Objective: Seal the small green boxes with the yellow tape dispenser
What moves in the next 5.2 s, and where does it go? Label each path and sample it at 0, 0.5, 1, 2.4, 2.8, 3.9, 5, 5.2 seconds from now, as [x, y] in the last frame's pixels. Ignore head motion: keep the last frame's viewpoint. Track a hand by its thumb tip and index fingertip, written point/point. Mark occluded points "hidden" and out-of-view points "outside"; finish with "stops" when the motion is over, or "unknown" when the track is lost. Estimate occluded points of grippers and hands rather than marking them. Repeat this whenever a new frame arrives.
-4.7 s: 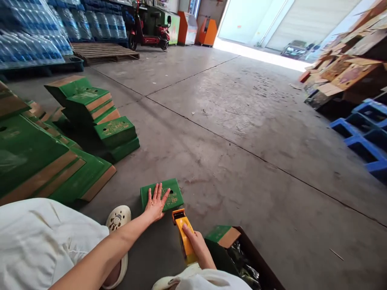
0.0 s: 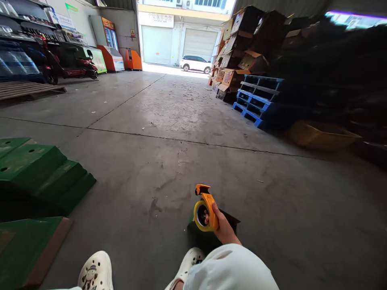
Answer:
yellow tape dispenser: [206, 209] [234, 212] [220, 203] [192, 215] [192, 216] [187, 217] [187, 216] [183, 216]
small green box: [209, 231] [216, 218] [176, 220] [154, 226] stops
right hand: [211, 199]/[205, 209] [234, 207]/[230, 214] [218, 201]/[216, 208] [194, 209]/[193, 223] [195, 211]/[193, 225] [189, 210]/[188, 224] [189, 213]/[188, 225] [183, 212]/[183, 225]

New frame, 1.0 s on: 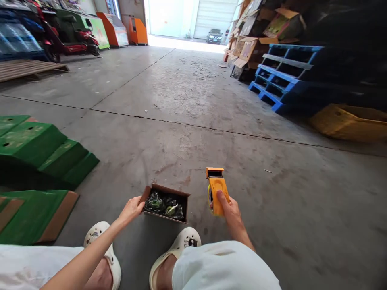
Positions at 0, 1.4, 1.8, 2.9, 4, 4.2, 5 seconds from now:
yellow tape dispenser: [217, 191] [172, 202] [172, 204] [167, 205] [167, 204] [163, 202] [186, 208]
small green box: [166, 205] [150, 205] stops
left hand: [142, 203]/[144, 206] [144, 211]/[152, 197] [138, 210]/[142, 202] [139, 212]/[141, 204] [152, 219]/[154, 197] [158, 229]/[166, 204] [120, 198]/[123, 190]
right hand: [215, 188]/[212, 196] [172, 196]/[175, 211] [172, 200]/[175, 213] [165, 198]/[170, 211] [165, 200]/[170, 212] [159, 199]/[165, 212] [176, 206]/[182, 212]

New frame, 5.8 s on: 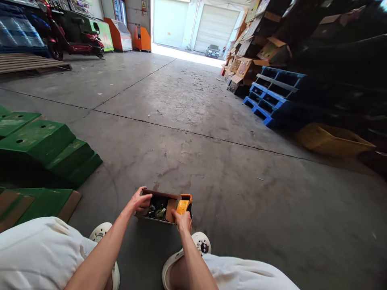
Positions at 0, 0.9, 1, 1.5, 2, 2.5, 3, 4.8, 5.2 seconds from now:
yellow tape dispenser: [184, 208] [190, 194] [181, 191] [179, 193] [178, 192] [179, 189] [170, 198] [153, 195] [152, 198]
small green box: [158, 207] [158, 208] [156, 209] [155, 205] [156, 207] [156, 208] [150, 208] hidden [155, 210]
left hand: [152, 192]/[147, 188] [145, 200]/[143, 190] [145, 200]/[143, 189] [158, 215]/[162, 201] [160, 203]/[163, 192] [154, 223]/[162, 195] [155, 222]/[160, 196] unknown
right hand: [175, 209]/[182, 214] [179, 201]/[185, 201] [173, 201]/[179, 198] [171, 201]/[177, 198] [170, 200]/[176, 197] [171, 198]/[177, 194] [164, 206]/[168, 203] [153, 191]/[157, 201] [151, 197]/[156, 206]

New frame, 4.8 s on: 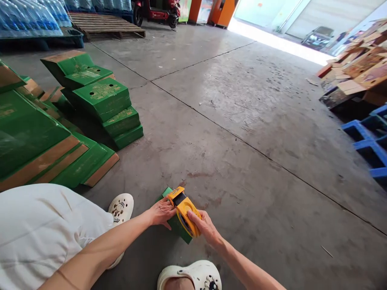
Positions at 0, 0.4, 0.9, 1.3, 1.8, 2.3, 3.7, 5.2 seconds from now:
yellow tape dispenser: [185, 212] [182, 214] [177, 214] [176, 212] [176, 212] [175, 212] [176, 215] [177, 215]
right hand: [188, 211]/[186, 221] [183, 215]/[182, 224] [176, 218]/[177, 225] [176, 213]/[178, 221] [176, 214]/[178, 221] [175, 213]/[179, 222] [174, 214]/[185, 224] [173, 212]/[181, 223]

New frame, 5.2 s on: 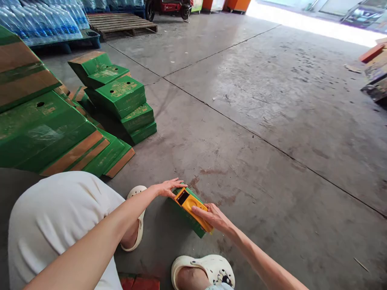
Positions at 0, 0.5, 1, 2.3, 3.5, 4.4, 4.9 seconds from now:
yellow tape dispenser: [194, 209] [207, 220] [210, 227] [225, 239] [238, 253] outside [263, 289]
left hand: [178, 202]/[186, 187] [177, 201]/[186, 188] [178, 203]/[186, 189] [180, 219]/[197, 195] [197, 234]/[213, 212] [195, 234]/[214, 216] [196, 234]/[214, 216]
right hand: [191, 206]/[198, 217] [201, 215]/[213, 228] [205, 222]/[216, 235] [219, 235]/[231, 248] [231, 249]/[248, 262] outside [253, 281]/outside

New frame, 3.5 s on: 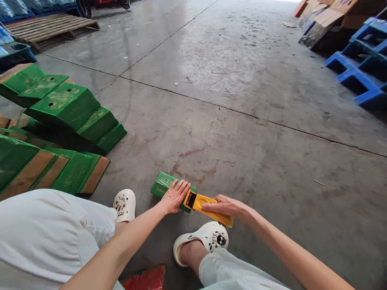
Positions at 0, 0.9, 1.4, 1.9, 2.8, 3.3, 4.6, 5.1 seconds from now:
yellow tape dispenser: [209, 209] [238, 231] [236, 228] [214, 214] [208, 214] [215, 213] [201, 209] [194, 211]
left hand: [182, 209]/[190, 185] [181, 210]/[192, 188] [182, 210]/[192, 188] [184, 210]/[192, 189] [185, 212]/[193, 190] [169, 202]/[184, 184] [166, 210]/[175, 192] [178, 195]/[175, 196]
right hand: [202, 208]/[219, 212] [233, 234]/[251, 241] [228, 226]/[244, 233] [206, 215]/[215, 217] [201, 214]/[206, 210] [211, 210]/[217, 217] [208, 204]/[204, 216] [197, 212]/[195, 218]

